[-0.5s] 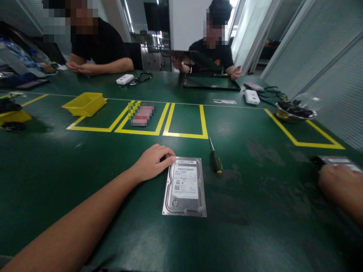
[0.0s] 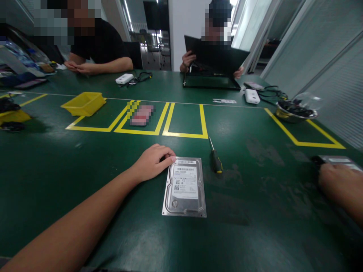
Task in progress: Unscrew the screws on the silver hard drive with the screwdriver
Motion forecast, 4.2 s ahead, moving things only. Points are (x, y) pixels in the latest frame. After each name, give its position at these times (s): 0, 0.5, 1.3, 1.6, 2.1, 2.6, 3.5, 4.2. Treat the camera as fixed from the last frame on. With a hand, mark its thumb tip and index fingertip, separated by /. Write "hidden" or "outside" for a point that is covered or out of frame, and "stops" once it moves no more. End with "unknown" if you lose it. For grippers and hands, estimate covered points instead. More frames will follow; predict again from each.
silver hard drive: (185, 185) (185, 185) (185, 185) (185, 185) (185, 185) (184, 185) (192, 194) (192, 194)
small screw: hidden hidden hidden hidden hidden hidden (221, 160) (208, 162)
left hand: (176, 158)/(175, 159) (176, 158)/(175, 159) (176, 158)/(175, 159) (176, 158)/(175, 160) (176, 158)/(175, 159) (175, 157)/(175, 155) (219, 163)/(224, 161) (204, 167)/(208, 165)

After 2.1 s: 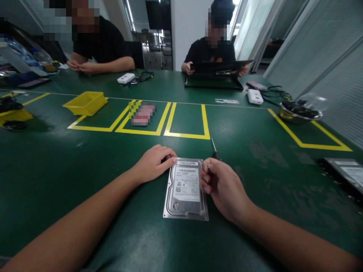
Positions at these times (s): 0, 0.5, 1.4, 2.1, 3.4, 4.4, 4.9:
silver hard drive: (187, 187) (186, 187) (195, 197) (195, 197) (191, 185) (189, 186) (185, 188)
small screw: hidden hidden (224, 163) (210, 164) hidden (203, 158) (202, 160)
left hand: (178, 159)/(176, 160) (177, 159)/(176, 156) (223, 166)/(228, 163) (207, 169)/(211, 167) (197, 159)/(201, 160) (201, 155)/(203, 158) (200, 158)/(202, 160)
right hand: (205, 166)/(207, 173) (210, 161)/(209, 175) (226, 160)/(220, 169) (215, 166)/(209, 173) (191, 210)/(189, 205) (181, 225)/(177, 192) (180, 229)/(176, 193)

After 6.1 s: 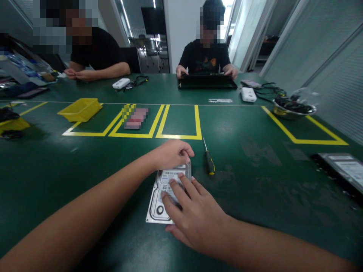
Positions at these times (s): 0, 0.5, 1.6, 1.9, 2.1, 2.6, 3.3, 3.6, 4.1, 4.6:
black and yellow screwdriver: (209, 160) (206, 153) (215, 127) (204, 133) (202, 135) (201, 136) stops
left hand: (187, 159)/(192, 157) (184, 168)/(187, 165) (185, 172)/(187, 164) stops
right hand: (167, 230)/(162, 196) (195, 173)/(196, 176) (216, 102)/(216, 109) (199, 118)/(203, 122) (196, 122)/(200, 125) (196, 124)/(200, 126) (192, 126)/(199, 129) (195, 125)/(201, 127) stops

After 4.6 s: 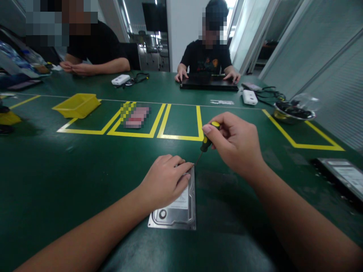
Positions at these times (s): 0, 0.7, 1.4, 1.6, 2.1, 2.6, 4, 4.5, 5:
black and yellow screwdriver: (207, 141) (208, 140) (208, 138) (208, 138) (208, 139) (206, 140) (200, 144) stops
right hand: (204, 126)/(210, 131) (205, 125)/(211, 129) (207, 124)/(211, 129) (207, 123)/(211, 129) (206, 124)/(211, 129) (203, 127)/(209, 130) (196, 137)/(196, 136) stops

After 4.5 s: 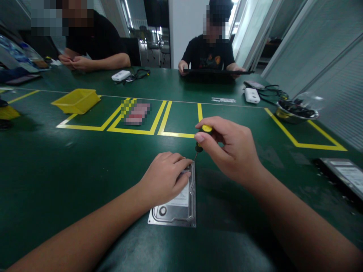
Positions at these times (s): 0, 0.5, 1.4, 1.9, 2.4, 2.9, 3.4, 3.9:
right hand: (196, 135)/(196, 133) (197, 135)/(196, 132) (199, 135)/(193, 127) (198, 136)/(193, 128) (193, 140)/(190, 131) (192, 143)/(188, 133) stops

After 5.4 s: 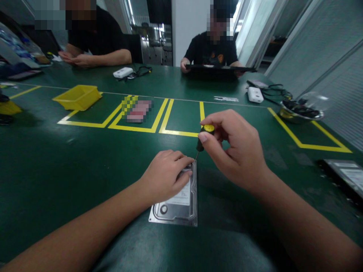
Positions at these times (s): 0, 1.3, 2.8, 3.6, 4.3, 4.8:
black and yellow screwdriver: (203, 141) (199, 142) (200, 142) (199, 143) (196, 145) (196, 145)
right hand: (203, 136)/(202, 130) (195, 144)/(194, 134) (195, 145)/(194, 135) (194, 147)/(194, 137) (190, 152)/(190, 140) (190, 152)/(189, 139)

